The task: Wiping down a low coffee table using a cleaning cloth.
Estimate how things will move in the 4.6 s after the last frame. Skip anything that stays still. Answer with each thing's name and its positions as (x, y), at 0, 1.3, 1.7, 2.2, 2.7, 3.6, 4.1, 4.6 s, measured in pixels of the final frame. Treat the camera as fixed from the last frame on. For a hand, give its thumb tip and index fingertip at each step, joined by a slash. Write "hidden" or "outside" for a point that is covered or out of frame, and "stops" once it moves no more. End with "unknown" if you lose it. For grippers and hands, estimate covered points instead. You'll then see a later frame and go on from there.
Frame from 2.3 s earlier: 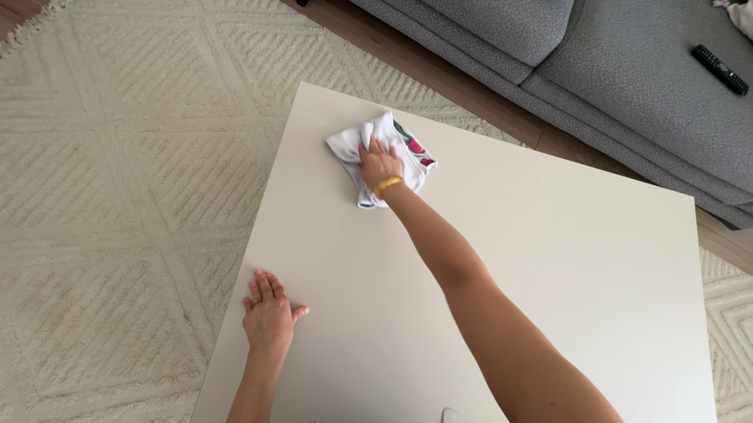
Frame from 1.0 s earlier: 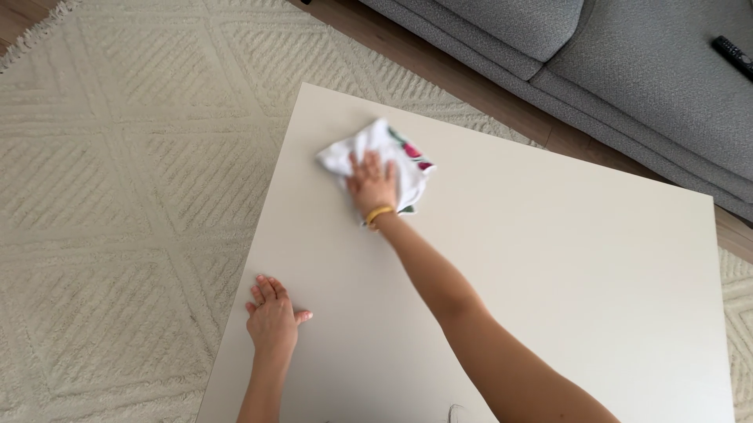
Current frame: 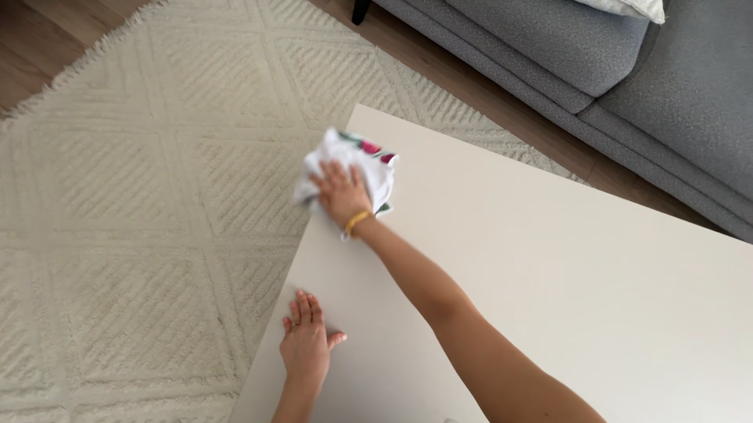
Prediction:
white cloth with floral print: (347, 179) (537, 319) (404, 258) (462, 323) (318, 297) (300, 331) (408, 332) (401, 395)
left hand: (342, 337)/(309, 297) (292, 361)/(253, 335) (293, 364)/(256, 335) (273, 363)/(254, 329) (279, 364)/(258, 331) (211, 378)/(222, 352) (222, 378)/(236, 355) (317, 371)/(303, 346)
right hand: (318, 196)/(311, 172) (512, 313)/(520, 291) (379, 265)/(380, 239) (438, 324)/(441, 297) (297, 316)/(285, 291) (280, 355)/(262, 328) (386, 326)/(387, 303) (374, 415)/(365, 395)

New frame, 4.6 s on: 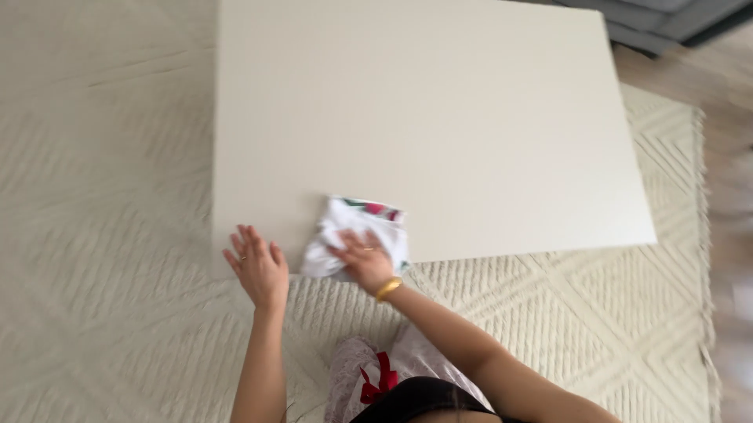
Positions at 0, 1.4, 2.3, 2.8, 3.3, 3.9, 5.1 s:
white cloth with floral print: (358, 239) (530, 177) (614, 234) (599, 230) (408, 254) (264, 279) (580, 209)
left hand: (275, 245)/(252, 227) (409, 225)/(415, 218) (417, 246)/(417, 234) (260, 292)/(222, 295) (214, 294)/(208, 289) (187, 290)/(211, 306) unknown
right hand: (340, 263)/(325, 247) (508, 170)/(518, 157) (597, 231)/(608, 215) (577, 221)/(590, 210) (378, 277)/(382, 246) (231, 318)/(219, 291) (563, 207)/(572, 186)

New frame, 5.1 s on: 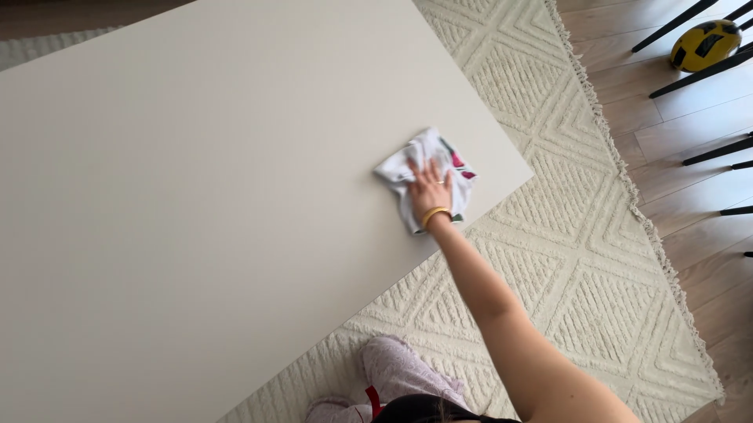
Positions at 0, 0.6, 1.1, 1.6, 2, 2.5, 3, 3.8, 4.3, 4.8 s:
white cloth with floral print: (426, 180) (467, 151) (312, 215) (107, 400) outside (128, 288) (332, 169) (466, 129) (440, 127) (259, 192)
right hand: (410, 185)/(407, 161) (445, 141)/(453, 125) (294, 233)/(281, 208) outside outside (102, 312)/(83, 285) (314, 175)/(310, 152) (452, 118)/(461, 104) (420, 117)/(428, 102) (240, 211)/(223, 181)

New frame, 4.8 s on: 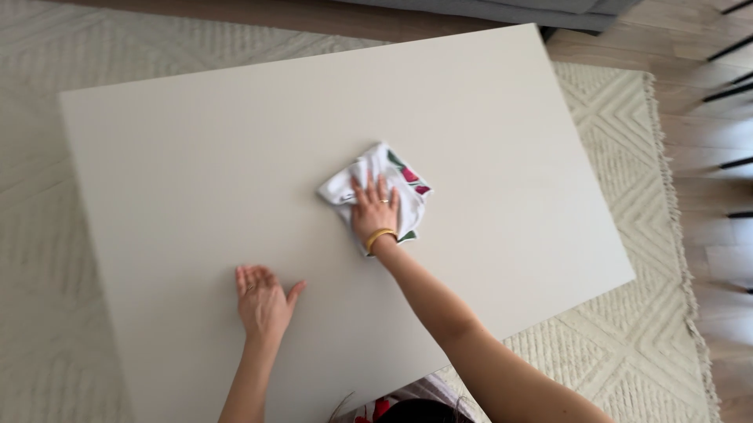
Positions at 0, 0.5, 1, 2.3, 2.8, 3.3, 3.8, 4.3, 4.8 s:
white cloth with floral print: (378, 197) (246, 255) (147, 270) (556, 168) (580, 157) (465, 136) (282, 151) (168, 193) (272, 156)
left hand: (303, 285)/(265, 270) (170, 297)/(138, 289) (152, 318)/(110, 316) unknown
right hand: (355, 209)/(352, 179) (229, 279)/(207, 255) (127, 305)/(102, 281) (538, 163)/(544, 144) (564, 143)/(575, 130) (443, 135)/(448, 114) (255, 171)/(241, 141) (152, 223)/(124, 201) (250, 171)/(241, 151)

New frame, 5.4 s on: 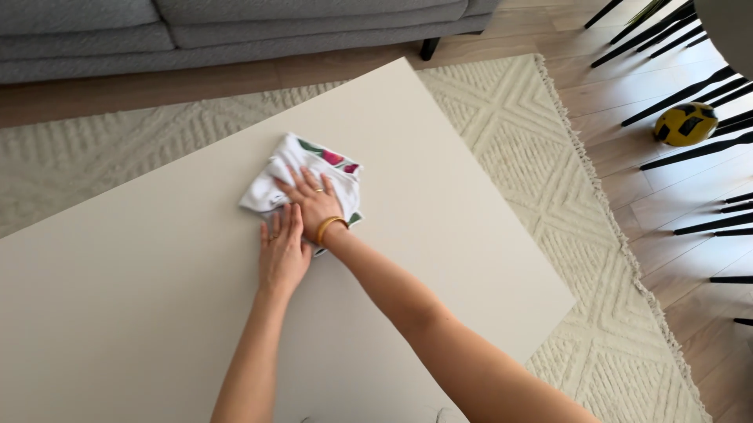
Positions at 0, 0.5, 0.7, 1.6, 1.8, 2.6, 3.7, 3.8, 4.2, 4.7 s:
white cloth with floral print: (305, 189) (418, 142) (421, 127) (329, 138) (284, 157) (109, 207) (95, 368) (179, 358) (379, 221) (277, 331)
left hand: (302, 247)/(298, 207) (353, 226)/(335, 199) (333, 238)/(302, 215) (250, 280)/(194, 268) (229, 288)/(168, 278) (23, 402)/outside outside (115, 411)/(56, 412) (178, 400)/(126, 402) (214, 394)/(173, 397)
right hand: (289, 205)/(276, 180) (396, 142)/(397, 119) (403, 126)/(405, 105) (299, 146)/(297, 119) (256, 166)/(252, 138) (69, 224)/(57, 191) (102, 405)/(49, 407) (181, 391)/(136, 391) (357, 228)/(354, 205) (278, 360)/(246, 345)

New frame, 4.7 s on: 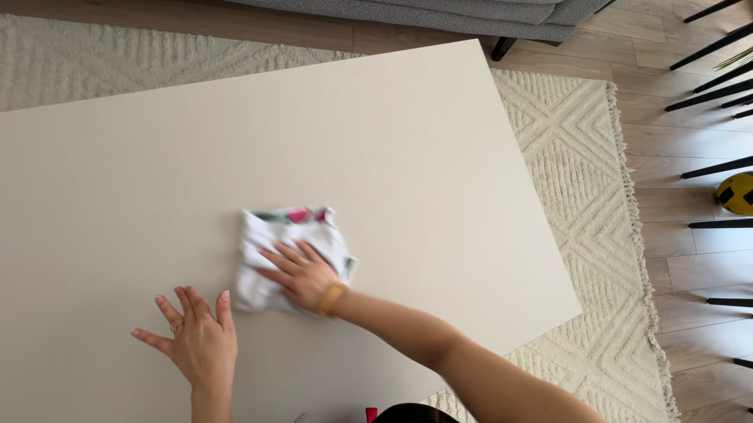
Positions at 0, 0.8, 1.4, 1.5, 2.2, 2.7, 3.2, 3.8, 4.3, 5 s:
white cloth with floral print: (292, 257) (239, 217) (285, 208) (238, 202) (292, 253) (82, 360) (228, 262) (166, 402) (275, 248) (399, 279)
left hand: (227, 297)/(190, 292) (218, 314)/(198, 306) (101, 422)/(87, 419) outside outside outside outside outside (138, 415)/(130, 395) (298, 320)/(280, 299)
right hand: (287, 283)/(263, 262) (231, 249)/(210, 222) (264, 222)/(255, 197) (215, 217)/(206, 190) (275, 265)/(263, 242) (90, 391)/(42, 386) (218, 285)/(188, 268) outside (252, 262)/(248, 236) (382, 286)/(369, 263)

